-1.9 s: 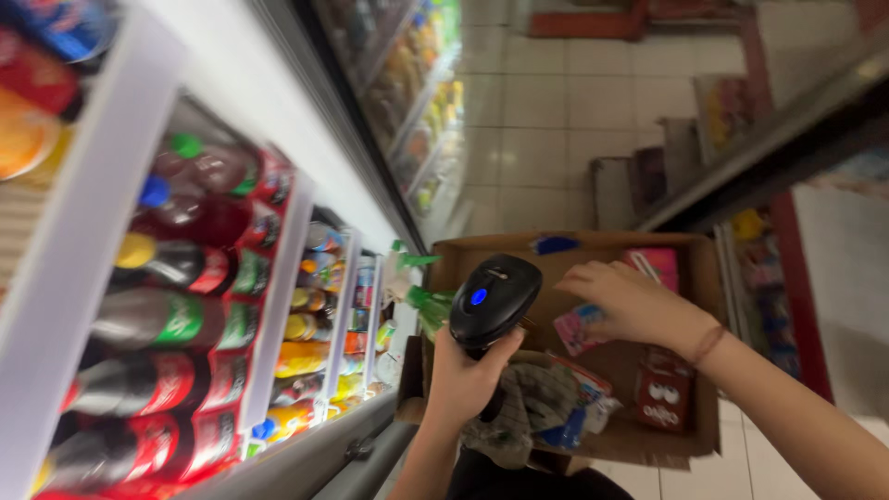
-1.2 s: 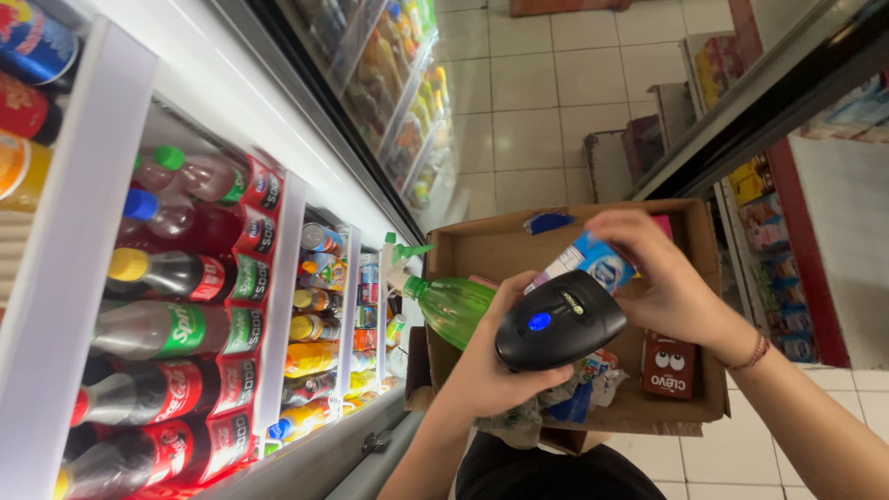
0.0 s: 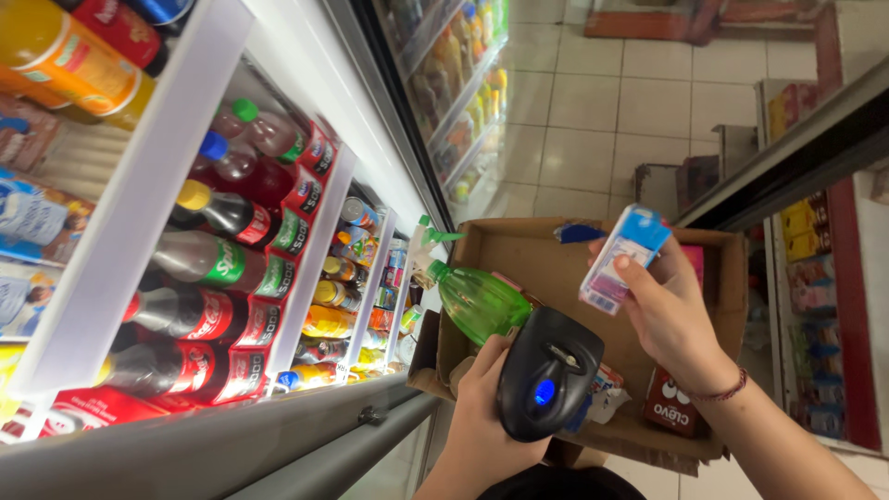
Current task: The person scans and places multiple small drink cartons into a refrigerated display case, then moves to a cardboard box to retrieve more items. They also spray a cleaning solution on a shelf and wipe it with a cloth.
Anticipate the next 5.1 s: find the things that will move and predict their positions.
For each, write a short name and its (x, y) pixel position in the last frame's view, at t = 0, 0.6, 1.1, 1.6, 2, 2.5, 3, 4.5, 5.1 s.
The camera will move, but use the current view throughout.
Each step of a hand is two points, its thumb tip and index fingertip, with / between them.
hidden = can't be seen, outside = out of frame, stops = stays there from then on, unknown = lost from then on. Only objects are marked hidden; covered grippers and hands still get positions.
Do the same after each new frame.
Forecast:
black barcode scanner: (549, 372) (468, 289) (411, 231) (404, 229) (408, 222) (447, 211) (594, 170) (633, 227) (633, 240)
blue and pink Frisian Flag carton: (624, 258) (460, 171) (326, 98) (301, 96) (306, 101) (241, 56) stops
pink and yellow Dancow carton: (693, 264) (693, 264) (693, 264) (693, 264) (693, 264) (693, 264) (693, 264) (714, 225) (707, 228)
left hand: (558, 410)/(545, 358) (498, 306)/(454, 261) (446, 203)/(381, 197) (432, 198)/(390, 195) (433, 192)/(395, 186) (492, 199)/(430, 184) (630, 200)/(617, 185) (659, 274)/(651, 247) (658, 287)/(643, 249)
right hand: (621, 256)/(619, 224) (484, 212)/(460, 131) (340, 126)/(318, 47) (322, 121)/(296, 92) (329, 132)/(281, 74) (416, 111)/(380, 27) (652, 202)/(641, 183) (707, 251)/(686, 227) (729, 226)/(684, 229)

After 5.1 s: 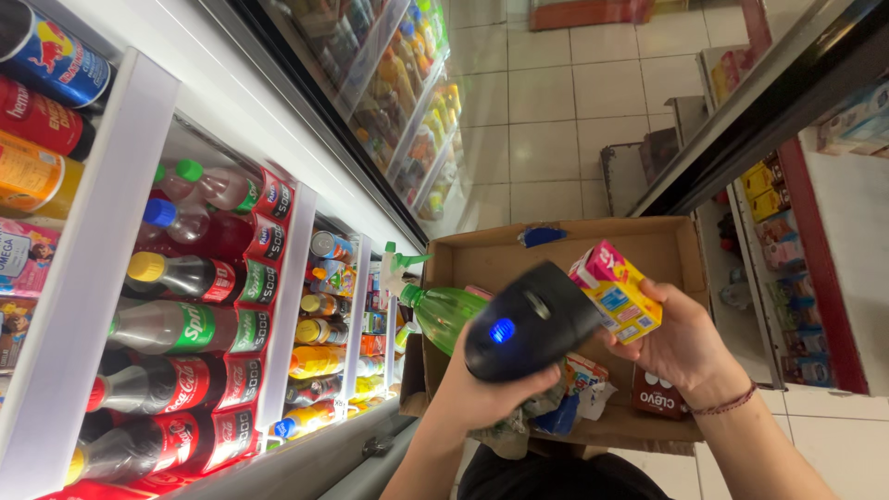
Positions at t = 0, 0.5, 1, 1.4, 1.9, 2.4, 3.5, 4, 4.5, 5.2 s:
black barcode scanner: (531, 322) (529, 368) (432, 314) (309, 313) (215, 370) (180, 408) (510, 274) (532, 261) (522, 269) (565, 358)
pink and yellow Dancow carton: (617, 292) (595, 264) (469, 222) (257, 167) (77, 228) outside (2, 213) stops
brown Clevo carton: (660, 390) (660, 390) (660, 390) (660, 390) (660, 390) (660, 390) (660, 390) (654, 348) (654, 285) (644, 235)
left hand: (556, 379)/(544, 330) (522, 411)/(515, 364) (471, 353)/(410, 250) (370, 303)/(245, 250) (275, 327)/(259, 319) (234, 362)/(206, 359) (545, 304)/(535, 288) (559, 293)/(552, 273) (553, 299)/(545, 273) (590, 394)/(570, 357)
right hand: (647, 279)/(604, 281) (641, 246)/(580, 243) (490, 259)/(470, 200) (296, 223)/(255, 119) (138, 278)/(69, 205) (54, 337)/outside (587, 270)/(586, 240) (666, 341)/(649, 321) (654, 302)/(657, 269) (644, 258)/(611, 209)

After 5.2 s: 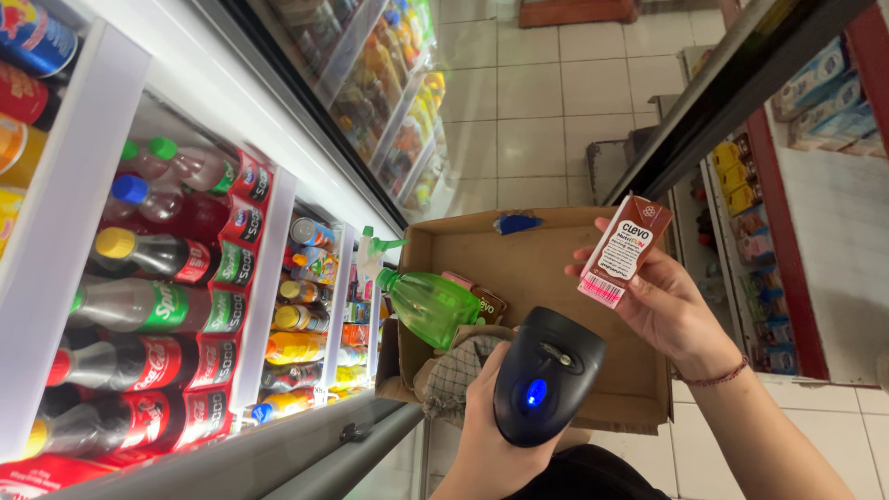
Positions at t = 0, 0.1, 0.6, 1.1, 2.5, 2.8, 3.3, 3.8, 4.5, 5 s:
black barcode scanner: (547, 375) (534, 379) (428, 364) (307, 253) (286, 240) (295, 219) (292, 243) (283, 288) (279, 279) (376, 247)
brown Clevo carton: (624, 250) (607, 254) (448, 255) (188, 102) (158, 118) (154, 107) (153, 136) (150, 168) (174, 165) (111, 193)
left hand: (572, 412)/(552, 374) (556, 415)/(540, 378) (455, 408)/(430, 329) (361, 241)/(266, 211) (325, 208)/(195, 226) (328, 187)/(225, 201) (327, 211)/(238, 215) (320, 260)/(250, 251) (321, 257)/(201, 260) (424, 251)/(403, 238)
right hand: (630, 274)/(600, 225) (615, 277)/(591, 229) (484, 278)/(473, 236) (251, 192)/(219, 87) (199, 149)/(162, 88) (196, 133)/(119, 52) (193, 156)/(113, 81) (173, 187)/(70, 142) (166, 191)/(104, 136) (412, 151)/(375, 102)

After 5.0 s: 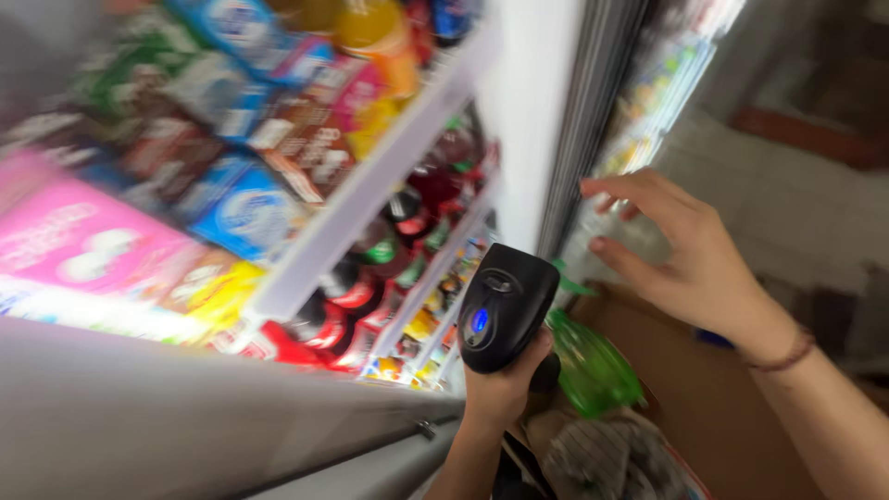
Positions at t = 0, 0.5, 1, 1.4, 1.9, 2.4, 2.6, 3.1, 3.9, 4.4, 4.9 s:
black barcode scanner: (504, 307) (606, 324) (552, 301) (579, 305) (597, 307) (655, 386) (688, 436) (663, 437) (600, 337) (535, 259) (502, 257)
brown Clevo carton: hidden (641, 378) (658, 385) (673, 401) (741, 385) (795, 380) (808, 382) (784, 364) (577, 196) (522, 17) (476, 42)
green spray bottle: (590, 365) (590, 365) (590, 365) (621, 367) (628, 368) (743, 264) stops
left hand: (548, 337)/(534, 313) (623, 366)/(620, 338) (563, 303)/(565, 287) (591, 302)/(612, 301) (609, 316)/(615, 296) (663, 433)/(642, 375) (694, 483)/(690, 445) (680, 487)/(674, 420) (604, 304)/(564, 267) (576, 233)/(497, 204) (544, 233)/(496, 218)
right hand: (599, 250)/(592, 191) (674, 393)/(663, 342) (649, 404)/(655, 372) (661, 420)/(680, 386) (767, 381)/(749, 339) (811, 388)/(802, 318) (815, 388)/(829, 318) (813, 377)/(812, 295) (581, 229)/(589, 147) (529, 43)/outside (492, 68)/outside

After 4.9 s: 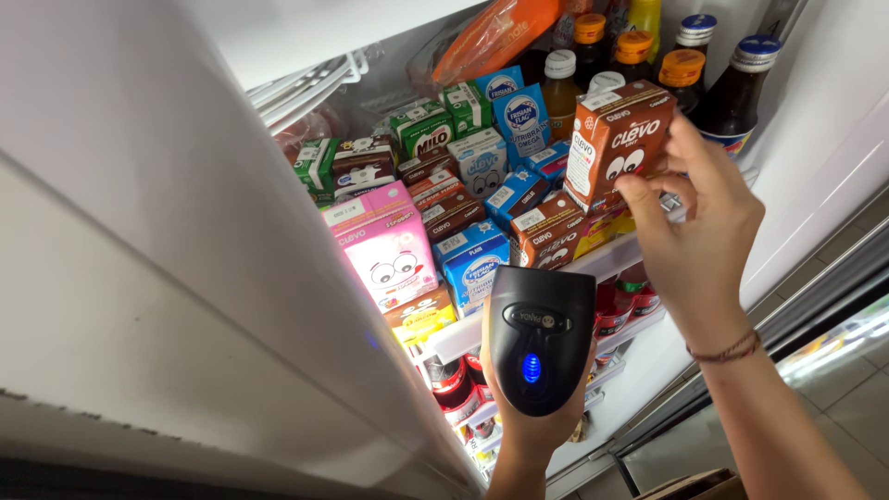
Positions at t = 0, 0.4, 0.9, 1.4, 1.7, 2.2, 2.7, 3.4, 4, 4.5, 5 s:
black barcode scanner: (540, 339) (548, 335) (638, 396) (673, 454) (670, 437) (745, 454) (726, 448) outside outside (624, 429) (457, 324)
brown Clevo carton: (618, 144) (618, 140) (531, 97) stops
pink Clevo carton: hidden hidden hidden hidden hidden outside outside outside outside (718, 345) (494, 141)
left hand: (592, 341)/(554, 303) (602, 339)/(565, 305) (665, 447)/(649, 380) outside/(689, 482) (670, 483)/(697, 456) (739, 475)/(766, 479) (721, 484)/(738, 458) outside outside (633, 469)/(638, 405) (517, 320)/(477, 271)
right hand: (622, 173)/(664, 108) (608, 203)/(651, 135) (686, 293)/(724, 238) outside outside/(744, 483) outside/(726, 493) outside outside outside (690, 380)/(719, 334) (485, 177)/(492, 152)

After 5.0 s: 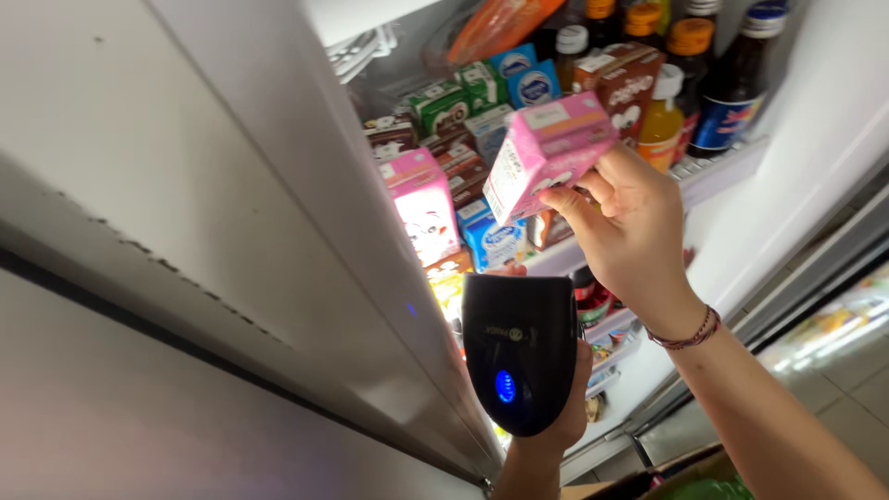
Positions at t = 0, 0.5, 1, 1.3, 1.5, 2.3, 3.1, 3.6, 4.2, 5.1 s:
black barcode scanner: (520, 350) (525, 342) (536, 347) (568, 374) (627, 421) (731, 432) (749, 440) (725, 449) outside outside
pink Clevo carton: (549, 156) (484, 163) (484, 166) (453, 140) (453, 140) hidden hidden hidden hidden hidden
left hand: (583, 339)/(534, 292) (580, 344)/(582, 327) (594, 351)/(578, 335) (614, 405)/(589, 364) (656, 462)/(646, 420) (732, 468)/(732, 443) (740, 478)/(724, 415) (719, 489)/(722, 459) outside outside
right hand: (543, 194)/(549, 167) (505, 200)/(510, 152) (513, 199)/(529, 138) (633, 295)/(651, 246) (736, 423)/(736, 380) outside outside outside outside outside

